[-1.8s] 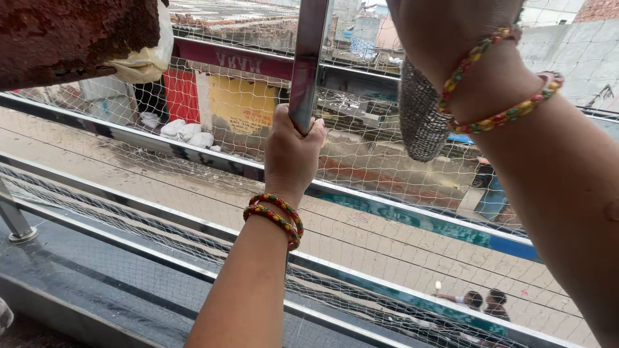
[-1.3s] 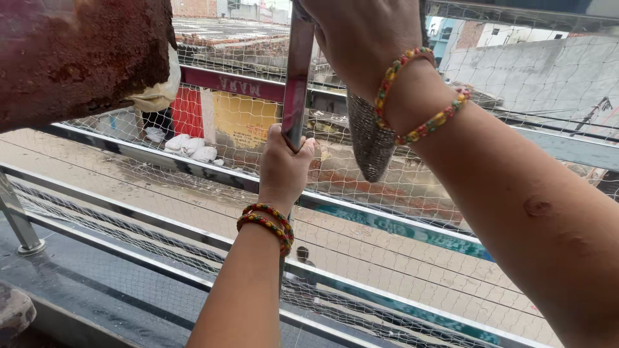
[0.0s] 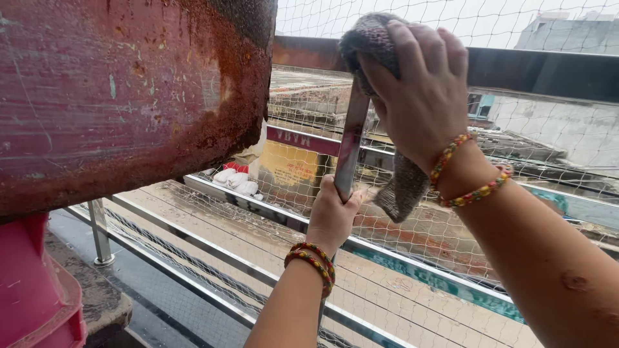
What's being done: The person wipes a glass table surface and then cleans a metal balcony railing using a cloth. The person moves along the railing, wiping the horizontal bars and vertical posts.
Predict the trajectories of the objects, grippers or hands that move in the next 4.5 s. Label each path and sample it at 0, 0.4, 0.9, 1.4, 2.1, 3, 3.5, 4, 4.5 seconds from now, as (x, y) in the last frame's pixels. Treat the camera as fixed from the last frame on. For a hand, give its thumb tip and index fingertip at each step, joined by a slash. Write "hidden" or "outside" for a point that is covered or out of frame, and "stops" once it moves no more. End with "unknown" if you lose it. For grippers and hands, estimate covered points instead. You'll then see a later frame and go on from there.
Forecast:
grey knitted cloth: (377, 63) (346, 90) (354, 127) (361, 146) (348, 155) (312, 133) (441, 4) (342, 6) (540, 17)
left hand: (357, 193)/(341, 187) (360, 193)/(341, 183) (365, 192)/(346, 187) (364, 190)/(354, 182) (352, 182)/(343, 171) (334, 177)/(321, 153) (343, 169)/(325, 168) (367, 100)/(347, 79) (371, 104)/(346, 91)
right hand: (376, 86)/(364, 56) (360, 108)/(345, 91) (359, 149)/(351, 124) (366, 158)/(359, 140) (357, 169)/(346, 151) (317, 166)/(302, 144) (423, 52)/(418, 18) (361, 38)/(343, 8) (531, 54)/(529, 18)

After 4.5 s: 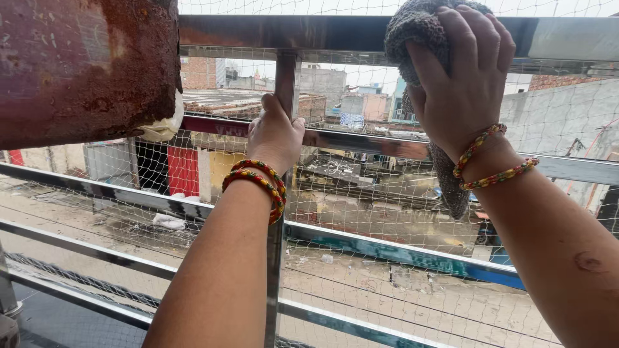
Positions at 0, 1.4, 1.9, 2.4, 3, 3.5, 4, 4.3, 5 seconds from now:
grey knitted cloth: (416, 48) (418, 51) (477, 58) outside (562, 74) outside (402, 121) (462, 124) outside
left hand: (299, 122)/(276, 111) (283, 120)/(258, 107) (419, 148)/(387, 156) (427, 143)/(388, 141) (417, 150)/(375, 158) (424, 147)/(382, 158) (382, 171)/(375, 153) (410, 148)/(382, 151) (424, 147)/(383, 143)
right hand: (416, 77)/(408, 49) (440, 73)/(433, 43) (489, 85)/(487, 52) outside (559, 99)/(583, 49) outside (532, 14)/(477, 46) outside/(554, 24) outside

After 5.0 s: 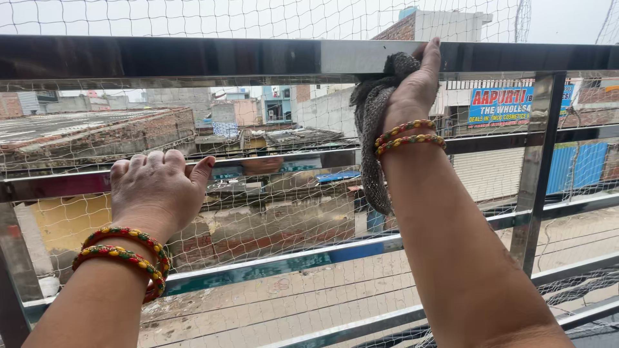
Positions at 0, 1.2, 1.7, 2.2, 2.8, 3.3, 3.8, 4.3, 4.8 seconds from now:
grey knitted cloth: (375, 111) (342, 111) (260, 122) (273, 120) (280, 121) (213, 118) (238, 77) (145, 117) (92, 91)
left hand: (211, 162)/(178, 163) (216, 163)/(187, 172) (214, 167)/(191, 162) (196, 167)/(165, 164) (199, 166)/(169, 163) (193, 177)/(175, 160) (194, 168)/(164, 169) (188, 184)/(168, 150) (186, 175)/(165, 165)
right hand: (441, 40)/(423, 47) (379, 42)/(384, 54) (161, 86)/(205, 47) (190, 107)/(166, 76) (192, 101)/(184, 64) (111, 107)/(68, 83) (223, 96)/(230, 65) (38, 107)/outside (122, 112)/(80, 87)

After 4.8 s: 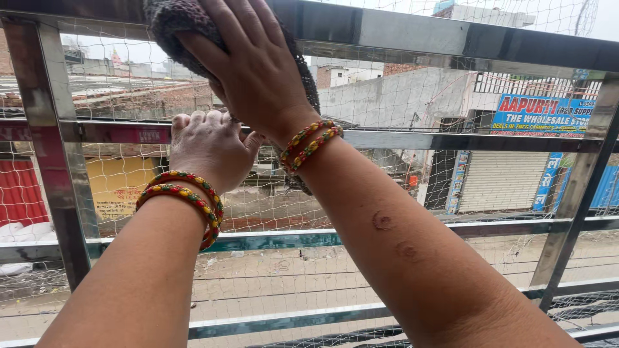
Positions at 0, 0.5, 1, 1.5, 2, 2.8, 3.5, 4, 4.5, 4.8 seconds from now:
grey knitted cloth: (193, 34) (271, 36) (235, 61) (288, 53) (247, 77) (256, 43) (193, 133) (122, 116) (14, 45) outside
left hand: (260, 134)/(237, 123) (267, 132)/(238, 126) (264, 156)/(242, 108) (269, 128)/(236, 121) (265, 143)/(245, 110) (257, 143)/(235, 119) (148, 135)/(106, 124) (135, 141)/(115, 125) (140, 152)/(116, 135) (142, 153)/(103, 119)
right hand: (213, 61)/(186, 27) (257, 68)/(252, 25) (145, 43)/(92, 15) (290, 72)/(286, 29) (167, 49)/(121, 21) (260, 60)/(258, 15) (97, 41)/outside (23, 43)/outside (49, 76)/(10, 51) (36, 49)/outside

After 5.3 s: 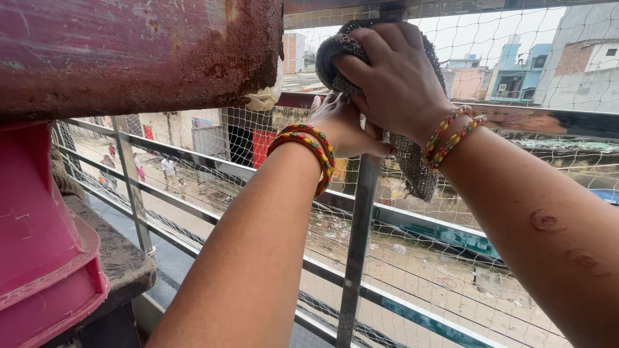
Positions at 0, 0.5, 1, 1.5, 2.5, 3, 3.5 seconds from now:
grey knitted cloth: (343, 63) (340, 72) (446, 95) (412, 102) (412, 92) (412, 87) (484, 103)
left hand: (394, 160)/(371, 143) (391, 159)/(371, 126) (401, 124)/(364, 125) (392, 131)/(366, 112) (392, 94)/(359, 104) (378, 96)/(346, 88) (360, 61)/outside
right hand: (354, 90)/(343, 61) (350, 99)/(337, 66) outside (371, 5)/outside unknown

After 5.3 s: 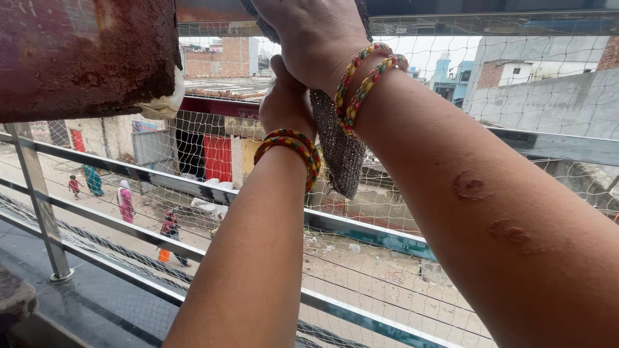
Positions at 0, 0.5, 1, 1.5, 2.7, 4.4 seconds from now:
grey knitted cloth: (334, 130) (352, 122) (372, 113) (439, 125) (532, 24) outside
left hand: (303, 108)/(283, 65) (295, 98)/(268, 79) (307, 73)/(265, 18) (363, 31)/outside (374, 23)/(370, 20) outside

